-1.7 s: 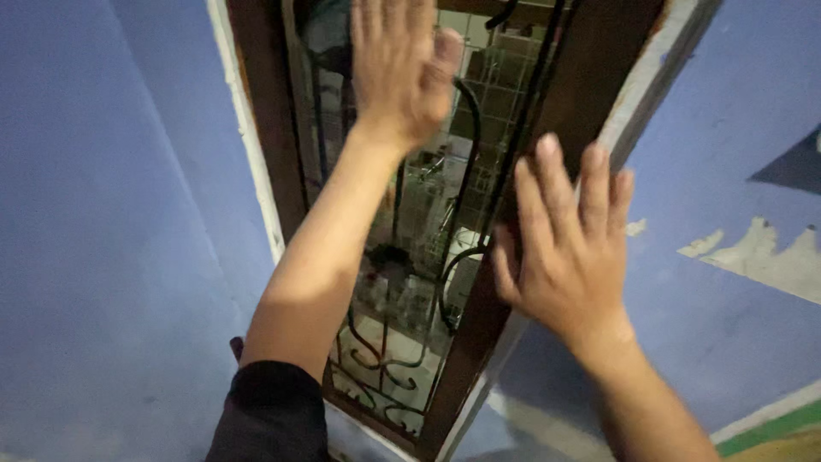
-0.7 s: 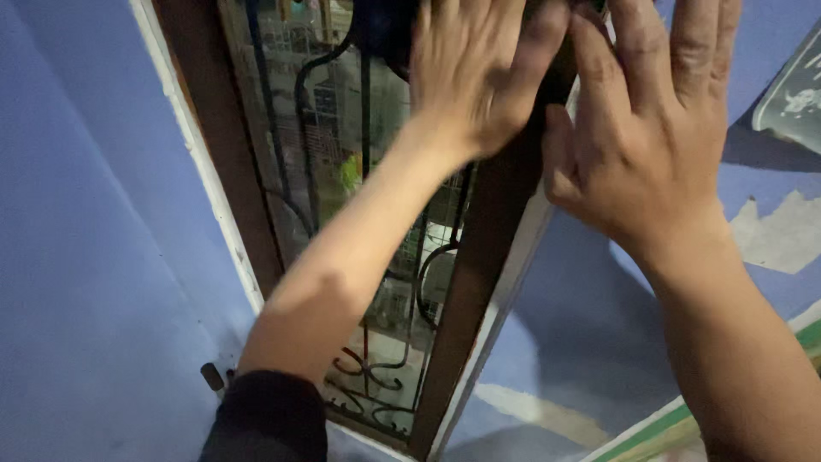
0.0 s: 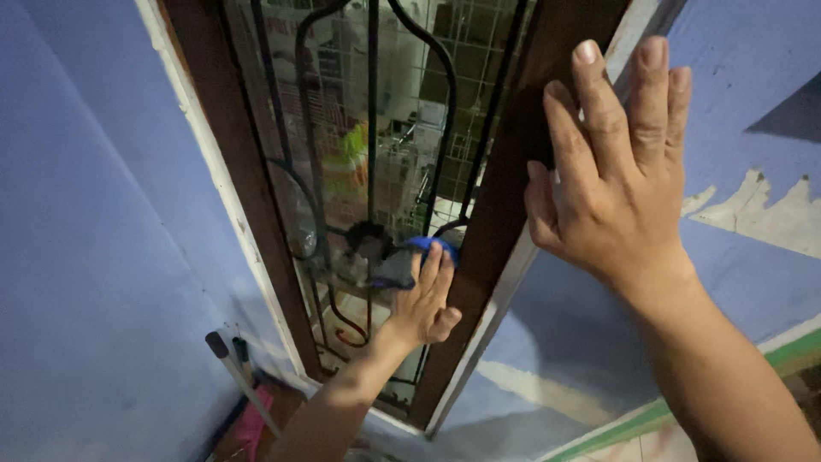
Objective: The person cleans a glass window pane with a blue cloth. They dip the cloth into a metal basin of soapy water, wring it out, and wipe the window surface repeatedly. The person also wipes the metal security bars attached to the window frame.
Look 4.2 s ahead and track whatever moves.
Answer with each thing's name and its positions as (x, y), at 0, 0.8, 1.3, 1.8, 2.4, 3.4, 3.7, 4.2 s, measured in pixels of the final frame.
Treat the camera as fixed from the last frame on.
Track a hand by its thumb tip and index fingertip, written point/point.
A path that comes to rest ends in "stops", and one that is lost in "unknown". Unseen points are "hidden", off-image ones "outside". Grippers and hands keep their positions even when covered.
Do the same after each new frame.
blue cloth: (413, 261) (394, 201) (377, 149) (393, 282) (321, 81) (413, 244) (393, 261) (334, 245)
right hand: (546, 168)/(558, 92) (530, 155)/(537, 69) (509, 177)/(509, 109) (513, 206)/(509, 144) (497, 242)/(490, 184) (482, 334)/(467, 290) (479, 336)/(465, 300) (447, 355)/(432, 321)

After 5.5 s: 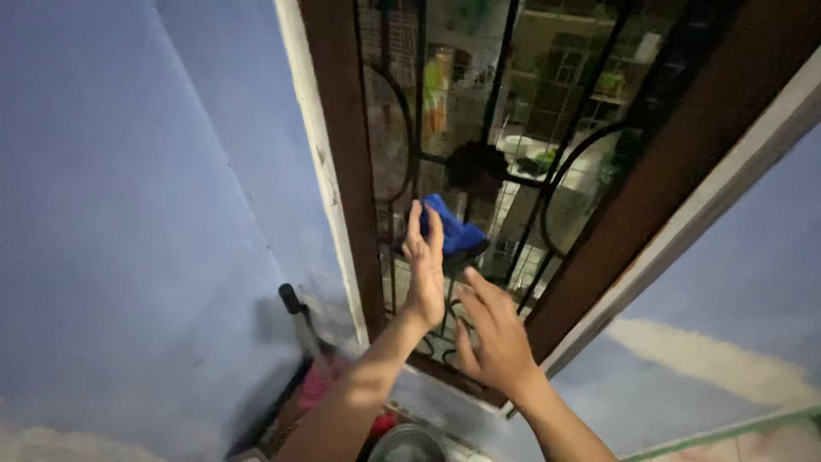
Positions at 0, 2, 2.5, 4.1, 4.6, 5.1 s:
blue cloth: (450, 236) hidden (535, 213) hidden (401, 266) (534, 118)
left hand: (419, 248)/(424, 209) (326, 114)/(321, 98) (337, 146)/(330, 123) (346, 185)/(341, 159) stops

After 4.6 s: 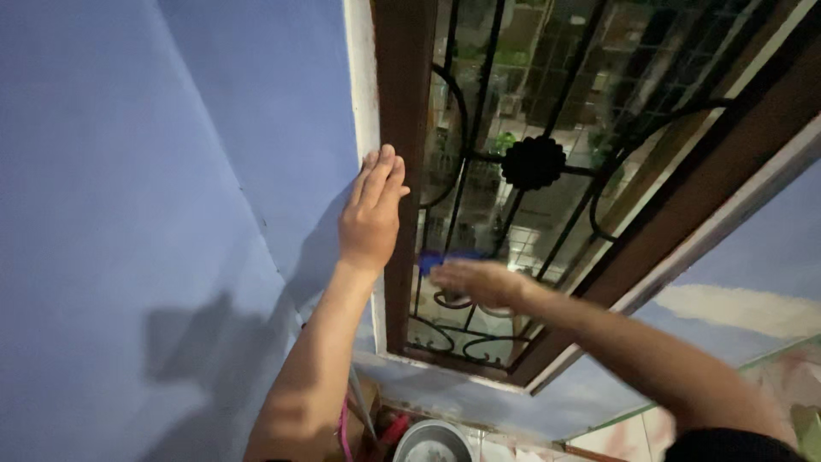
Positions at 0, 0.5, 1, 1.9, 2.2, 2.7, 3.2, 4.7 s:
blue cloth: (446, 263) (644, 79) (686, 55) (464, 329) (445, 377) (467, 432) outside (455, 442)
left hand: (402, 186)/(400, 158) (398, 185)/(396, 157) (398, 184)/(395, 157) (405, 187)/(403, 156) (418, 259)/(405, 233) (445, 416)/(442, 411) outside outside
right hand: (463, 292)/(430, 277) (541, 120)/(581, 62) (571, 114)/(596, 52) (452, 358)/(440, 339) (469, 350)/(459, 344) (486, 422)/(483, 417) outside (472, 458)/(471, 449)

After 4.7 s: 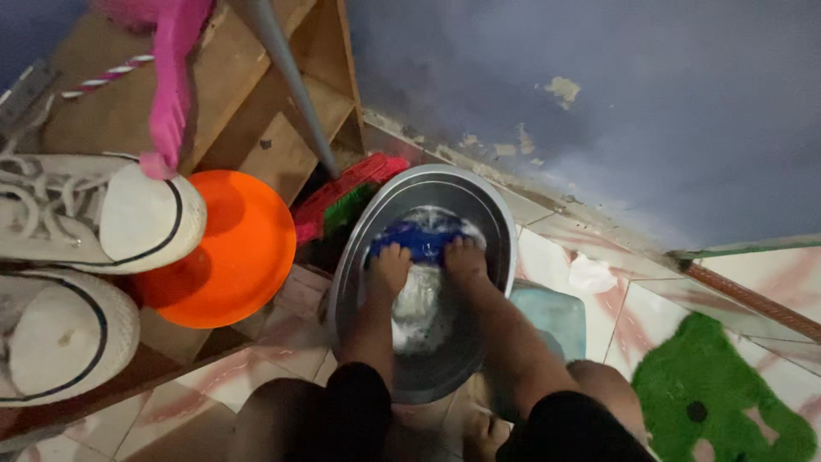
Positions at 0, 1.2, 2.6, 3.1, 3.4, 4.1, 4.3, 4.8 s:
blue cloth: (423, 241) (422, 258) (433, 215) (423, 235) (435, 216) (429, 253) (436, 261) (435, 271)
left hand: (408, 269)/(405, 266) (398, 294)/(395, 286) (386, 194)/(391, 189) (398, 214)/(393, 210) (416, 234)/(414, 228) (403, 299)/(405, 279) (411, 293)/(406, 276) (447, 304)/(447, 233)
right hand: (443, 268)/(445, 258) (440, 291)/(440, 277) (484, 194)/(478, 186) (472, 212)/(467, 205) (459, 232)/(459, 217) (453, 293)/(456, 279) (456, 307)/(453, 293) (454, 279)/(439, 269)

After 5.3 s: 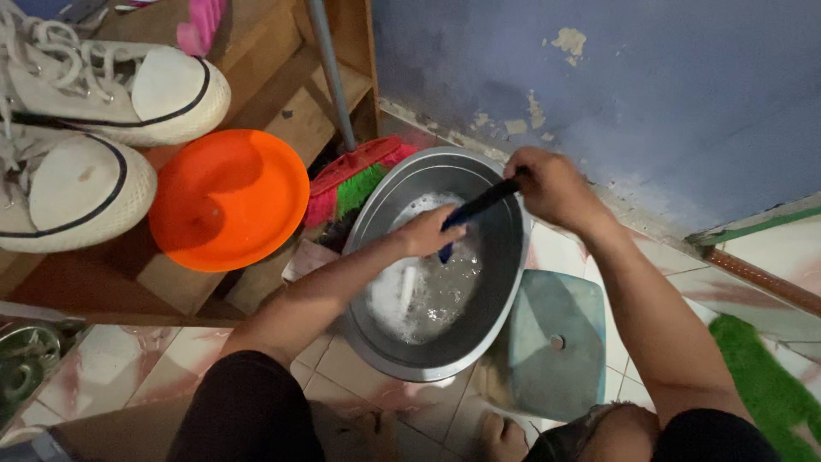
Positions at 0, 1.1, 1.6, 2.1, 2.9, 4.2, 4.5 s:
blue cloth: (475, 208) (460, 233) (439, 259) (446, 238) (442, 270) (445, 245) hidden
left hand: (463, 230)/(458, 219) (448, 248)/(453, 214) (433, 252)/(445, 234) (437, 246)/(441, 222) (437, 260)/(451, 245) (436, 236)/(434, 228) (443, 242)/(439, 239)
right hand: (522, 190)/(509, 179) (457, 215)/(440, 226) (436, 281)/(433, 258) (447, 261)/(449, 254) (442, 276)/(439, 270) (444, 256)/(441, 231) (451, 229)/(450, 215)

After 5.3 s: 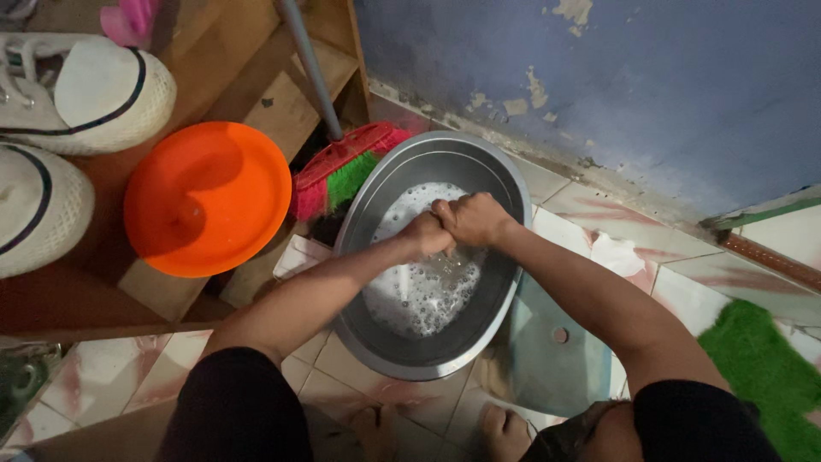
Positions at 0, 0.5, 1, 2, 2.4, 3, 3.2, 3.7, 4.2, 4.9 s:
blue cloth: hidden hidden hidden (431, 175) (406, 118) hidden hidden hidden hidden hidden
left hand: (450, 246)/(448, 247) (450, 257)/(450, 250) (450, 268)/(443, 266) (423, 164)/(415, 152) (411, 115)/(382, 108) unknown
right hand: (444, 225)/(440, 206) (443, 233)/(445, 224) (444, 241)/(448, 232) (453, 173)/(447, 175) (449, 112)/(447, 104) unknown

